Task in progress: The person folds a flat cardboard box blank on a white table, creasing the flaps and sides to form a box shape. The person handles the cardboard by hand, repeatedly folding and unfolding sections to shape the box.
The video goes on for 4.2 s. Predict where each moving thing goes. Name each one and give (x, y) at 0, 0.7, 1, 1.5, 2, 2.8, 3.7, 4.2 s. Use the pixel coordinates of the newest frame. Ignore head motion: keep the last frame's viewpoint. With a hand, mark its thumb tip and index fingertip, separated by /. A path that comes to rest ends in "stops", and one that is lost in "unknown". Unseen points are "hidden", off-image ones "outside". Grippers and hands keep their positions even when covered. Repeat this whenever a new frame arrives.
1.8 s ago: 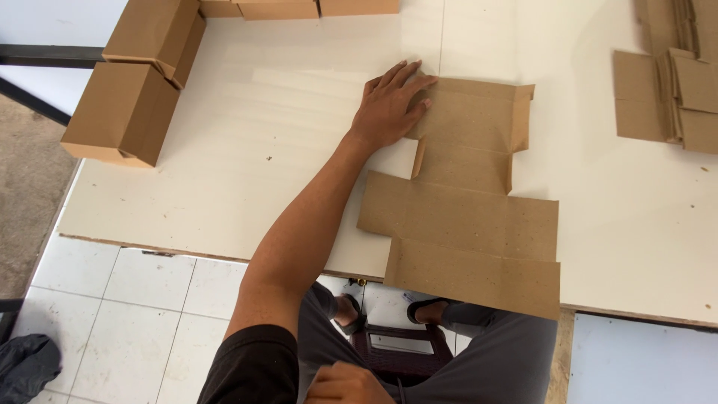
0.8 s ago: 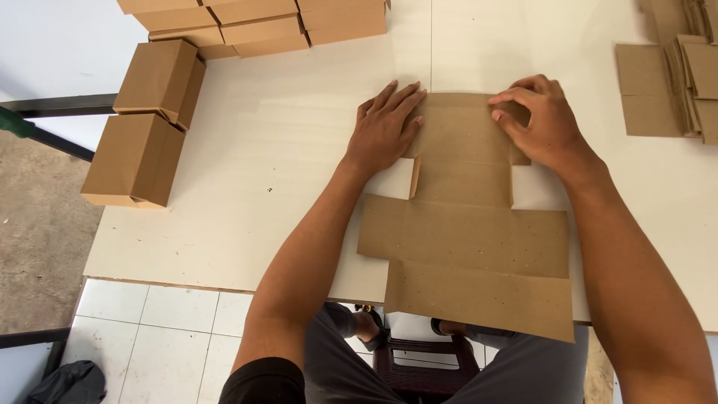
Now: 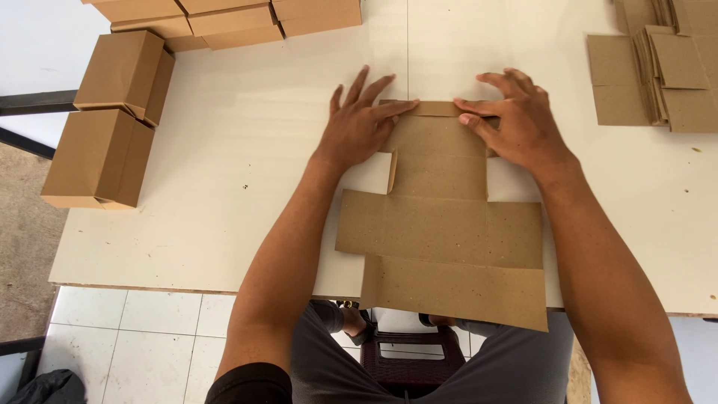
flat brown cardboard box blank: (438, 200) (438, 180) (448, 137) (401, 139) (399, 131) (399, 123) stops
left hand: (394, 117)/(416, 103) (407, 135)/(423, 138) (373, 126)/(396, 128) (381, 135)/(378, 118) (368, 168)/(393, 125) (386, 140)/(379, 118) (395, 139)/(419, 119) unknown
right hand: (464, 121)/(457, 105) (515, 84)/(521, 81) (571, 76)/(570, 68) (511, 114)/(524, 128) (511, 106)/(514, 79) (519, 116)/(508, 62) (538, 117)/(539, 109) (517, 163)/(510, 144)

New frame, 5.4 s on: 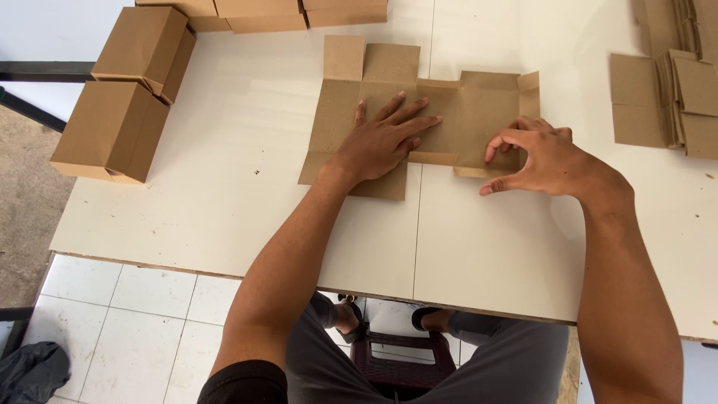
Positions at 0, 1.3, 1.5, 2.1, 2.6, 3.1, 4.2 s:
flat brown cardboard box blank: (417, 120) (419, 119) (421, 120) (421, 131) (420, 153) (425, 146) (427, 144)
left hand: (412, 136)/(437, 119) (414, 135)/(439, 118) (415, 137)/(439, 119) (431, 182)/(444, 132) (414, 167)/(432, 144) (422, 209)/(453, 161) (421, 172)/(441, 136)
right hand: (483, 196)/(491, 169) (517, 168)/(524, 177) (502, 153)/(517, 181) (491, 115)/(493, 81) (505, 120)/(498, 117) (539, 124)/(510, 120) (506, 131)/(476, 112)

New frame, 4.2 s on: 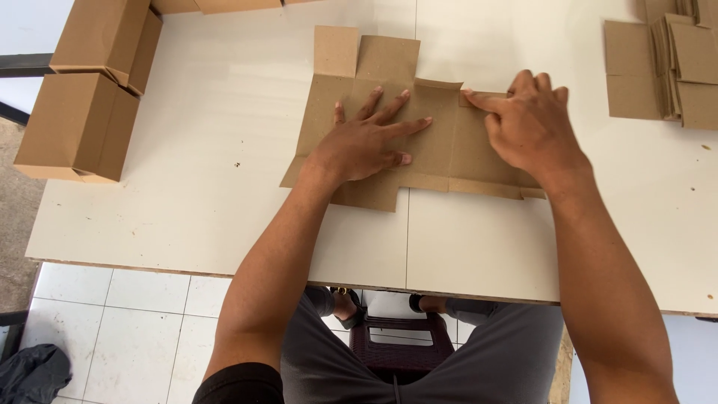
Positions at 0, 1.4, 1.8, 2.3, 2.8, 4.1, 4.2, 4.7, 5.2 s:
flat brown cardboard box blank: (413, 128) (418, 127) (416, 122) (418, 123) (421, 121) (435, 134) stops
left hand: (408, 159)/(428, 119) (362, 84)/(372, 80) (360, 84)/(371, 79) (362, 85)/(372, 80) (363, 86)/(373, 78) (369, 84)/(385, 73) (369, 84)/(384, 70) (370, 90)/(385, 63) (368, 89)/(385, 60)
right hand: (496, 111)/(464, 92) (433, 112)/(427, 84) (464, 101)/(494, 128) (435, 166)/(441, 148) (495, 126)/(461, 109) (414, 170)/(423, 129) (416, 164)/(424, 131) (414, 162)/(414, 184) (451, 212)/(438, 123)

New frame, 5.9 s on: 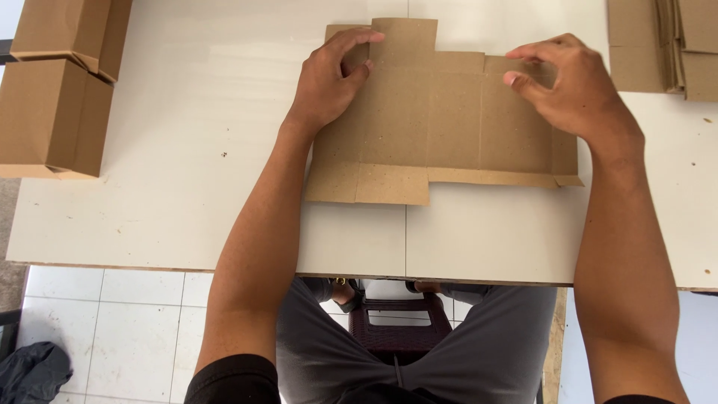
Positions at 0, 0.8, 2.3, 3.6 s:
flat brown cardboard box blank: (435, 118) (439, 102) (448, 110) (452, 108)
left hand: (364, 69)/(379, 42) (372, 47)/(387, 22) (348, 60)/(360, 42) (335, 45)/(331, 57)
right hand: (512, 79)/(506, 60) (466, 87)/(466, 48) (434, 90)/(424, 54) (397, 159)/(395, 90)

